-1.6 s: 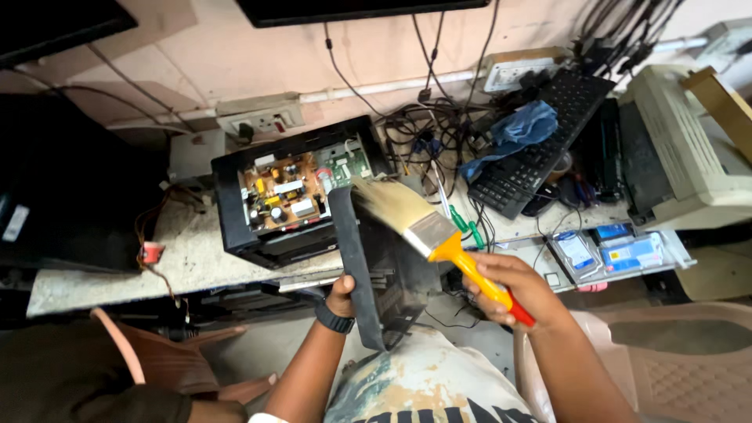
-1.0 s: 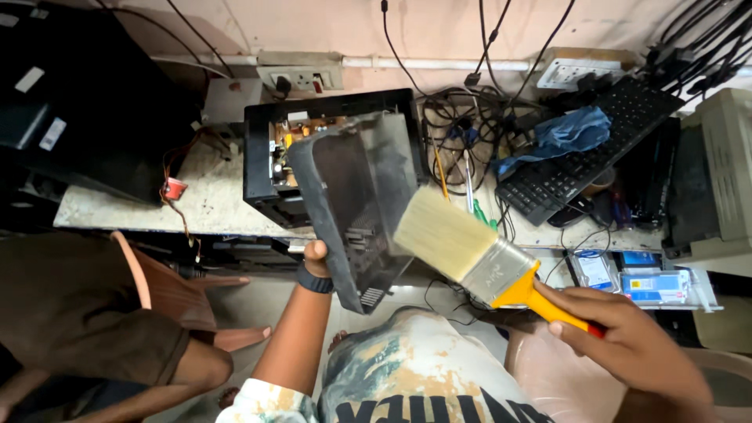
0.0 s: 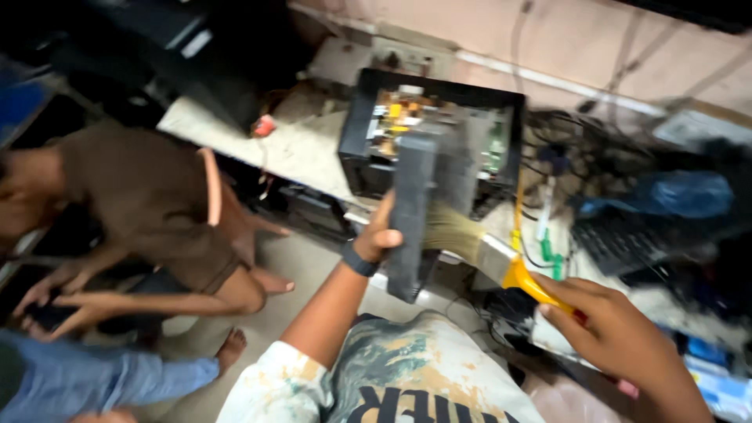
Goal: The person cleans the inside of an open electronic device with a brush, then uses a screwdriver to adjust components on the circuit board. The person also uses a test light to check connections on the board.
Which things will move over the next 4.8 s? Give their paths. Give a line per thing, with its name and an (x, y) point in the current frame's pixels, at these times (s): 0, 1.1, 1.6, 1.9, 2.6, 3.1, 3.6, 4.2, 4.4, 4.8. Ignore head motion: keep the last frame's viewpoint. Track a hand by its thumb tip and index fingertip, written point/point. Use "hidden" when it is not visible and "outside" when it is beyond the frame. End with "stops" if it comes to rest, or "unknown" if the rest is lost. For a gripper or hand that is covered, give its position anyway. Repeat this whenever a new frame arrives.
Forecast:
black plastic cover panel: (428, 202) (387, 126) (400, 136) (372, 119) (383, 165) (397, 178) (414, 164) (412, 136) (392, 139) (430, 157)
yellow-handled paintbrush: (498, 261) (495, 198) (517, 193) (536, 190) (613, 175) (508, 271) (494, 253) (470, 233) (535, 225) (518, 251)
left hand: (394, 234)/(416, 182) (358, 162)/(369, 104) (373, 167)/(383, 109) (348, 147)/(356, 97) (343, 184)/(390, 161) (364, 208)/(404, 167) (391, 221)/(410, 159) (379, 187)/(408, 146) (354, 169)/(389, 138) (378, 171)/(423, 140)
right hand: (542, 312)/(529, 269) (497, 250)/(496, 233) unknown

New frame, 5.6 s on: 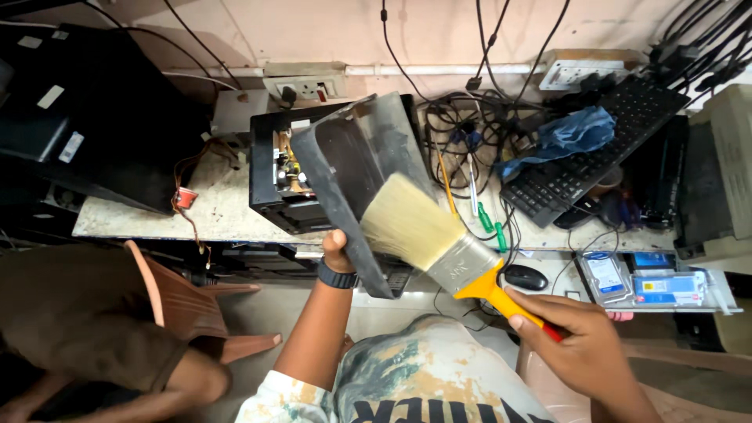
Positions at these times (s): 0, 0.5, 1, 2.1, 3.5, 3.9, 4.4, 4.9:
black plastic cover panel: (358, 188) (356, 194) (362, 186) (341, 157) (335, 172) (337, 184) (311, 224) (295, 222)
yellow-handled paintbrush: (463, 266) (473, 266) (446, 280) (395, 245) (378, 238) (398, 240) (404, 213) (310, 217)
left hand: (337, 235)/(373, 195) (330, 235)/(362, 199) (335, 234)/(383, 201) (303, 197)/(342, 166) (308, 219)/(317, 150) (309, 226)/(319, 163) (276, 243)/(321, 207) (262, 255)/(285, 228)
right hand: (516, 328)/(511, 293) (525, 331)/(519, 296) (504, 327)/(488, 301) (431, 304)/(431, 274) (421, 286)/(418, 269) (427, 291)/(427, 267) (447, 265)/(443, 240) (362, 229)/(347, 245)

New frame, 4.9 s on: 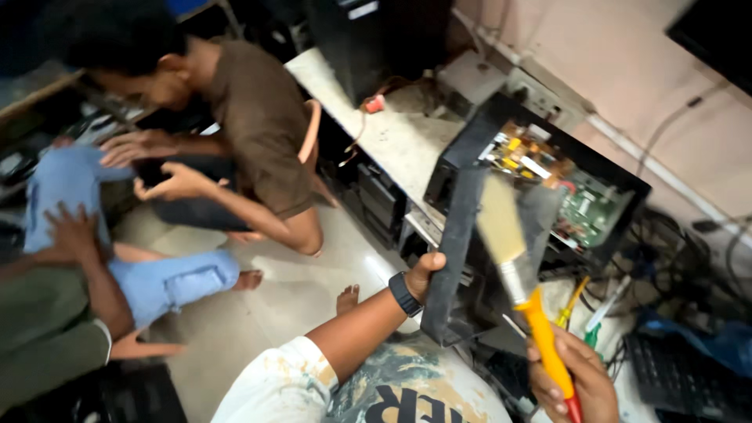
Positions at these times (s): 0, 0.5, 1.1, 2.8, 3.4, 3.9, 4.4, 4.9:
black plastic cover panel: (484, 258) (460, 215) (457, 161) (471, 151) (422, 157) (429, 201) (378, 160) (417, 132)
yellow-handled paintbrush: (518, 280) (492, 234) (519, 276) (511, 265) (492, 241) (493, 221) (605, 266) (627, 296)
left hand: (439, 257)/(467, 251) (425, 219)/(450, 199) (425, 184)/(431, 125) (443, 175)/(447, 120) (379, 179)/(427, 174) (394, 202)/(427, 170) (391, 162)/(356, 127) (434, 155)/(416, 106)
right hand: (560, 340)/(528, 333) (532, 288)/(502, 274) (549, 298)/(541, 283) (531, 283)/(522, 267) (563, 274)/(549, 258) (548, 263)/(538, 245) (611, 328)/(612, 308) (601, 347)/(611, 339)

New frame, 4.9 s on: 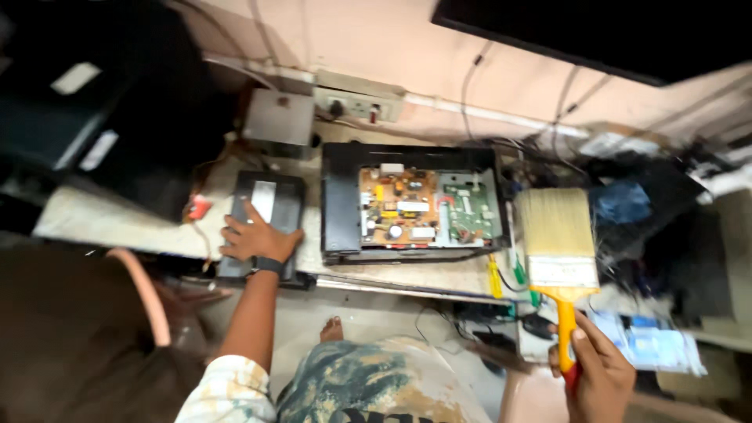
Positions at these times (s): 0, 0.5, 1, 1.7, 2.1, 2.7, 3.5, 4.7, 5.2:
black plastic cover panel: (264, 223) (277, 215) (273, 210) stops
yellow-handled paintbrush: (562, 273) (579, 263) (563, 204) (495, 240) stops
white and blue toothbrush: hidden hidden hidden (518, 231) (552, 219) (503, 215) (491, 208) (507, 232) (511, 229)
open black printer with exposed circuit boards: (411, 206) (411, 206) (411, 206) (411, 206) (441, 195) (425, 188) stops
left hand: (302, 234)/(241, 199) (314, 224)/(260, 190) (315, 229)/(290, 212) (371, 221)/(358, 205) (389, 198)/(381, 180) (387, 197)/(381, 173) (389, 200)/(384, 175) stops
right hand: (578, 334)/(573, 313) (541, 326)/(560, 315) (508, 254)/(523, 235) (519, 249)/(527, 247) (556, 243)/(553, 232) (516, 250)/(509, 224) (508, 240)/(501, 212) (526, 261)/(516, 239) (535, 255)/(523, 233)

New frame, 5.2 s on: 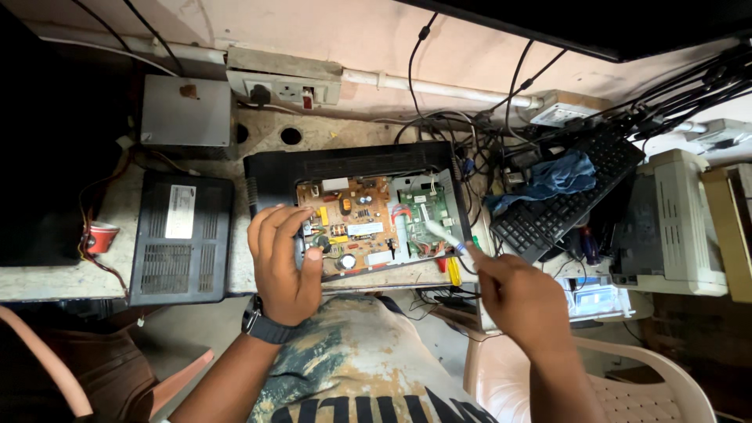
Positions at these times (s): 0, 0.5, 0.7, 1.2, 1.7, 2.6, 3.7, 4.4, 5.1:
white and blue toothbrush: (456, 244) (472, 240) (468, 239) (461, 240) (457, 241) (423, 258) (447, 260) stops
left hand: (315, 247)/(307, 212) (316, 247)/(308, 212) (316, 248)/(307, 213) (315, 247)/(306, 213) (314, 247)/(305, 213) (318, 246)/(307, 211) (394, 263)/(389, 237) (394, 263)/(392, 246) (395, 264)/(390, 244)
right hand: (483, 274)/(469, 249) (493, 271)/(487, 243) (483, 274)/(477, 247) (476, 273)/(470, 244) (473, 273)/(469, 245) (435, 287)/(433, 260) (466, 283)/(458, 259) (467, 278)/(456, 253) (465, 282)/(455, 259)

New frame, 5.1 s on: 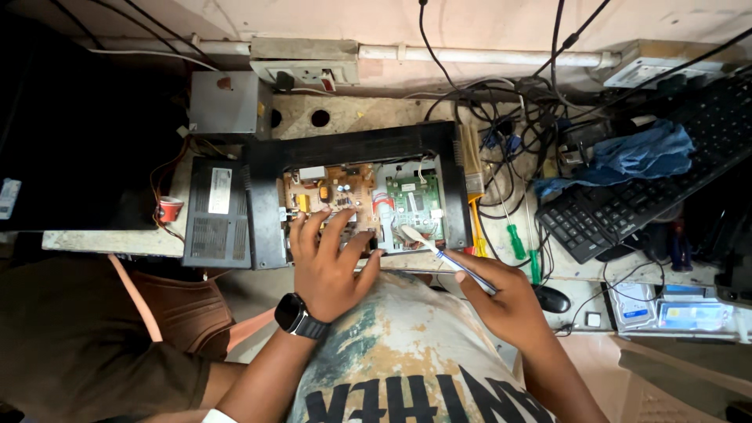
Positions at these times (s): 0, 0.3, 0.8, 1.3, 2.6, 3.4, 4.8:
white and blue toothbrush: (442, 254) (437, 252) (418, 249) (408, 242) (383, 235) (354, 199) (315, 229)
open black printer with exposed circuit boards: (357, 199) (354, 200) (351, 205) (342, 204) (326, 206) (315, 209) (318, 211)
left hand: (375, 253)/(368, 233) (369, 259)/(365, 236) (258, 236)/(252, 222) (263, 239)/(258, 226) (272, 228)/(259, 207) (268, 231)/(255, 210) (265, 234)/(255, 210)
right hand: (459, 277)/(450, 251) (455, 276)/(446, 249) (433, 272)/(426, 244) (422, 270)/(415, 239) (403, 267)/(392, 235) (375, 225)/(364, 201) (337, 253)/(322, 229)

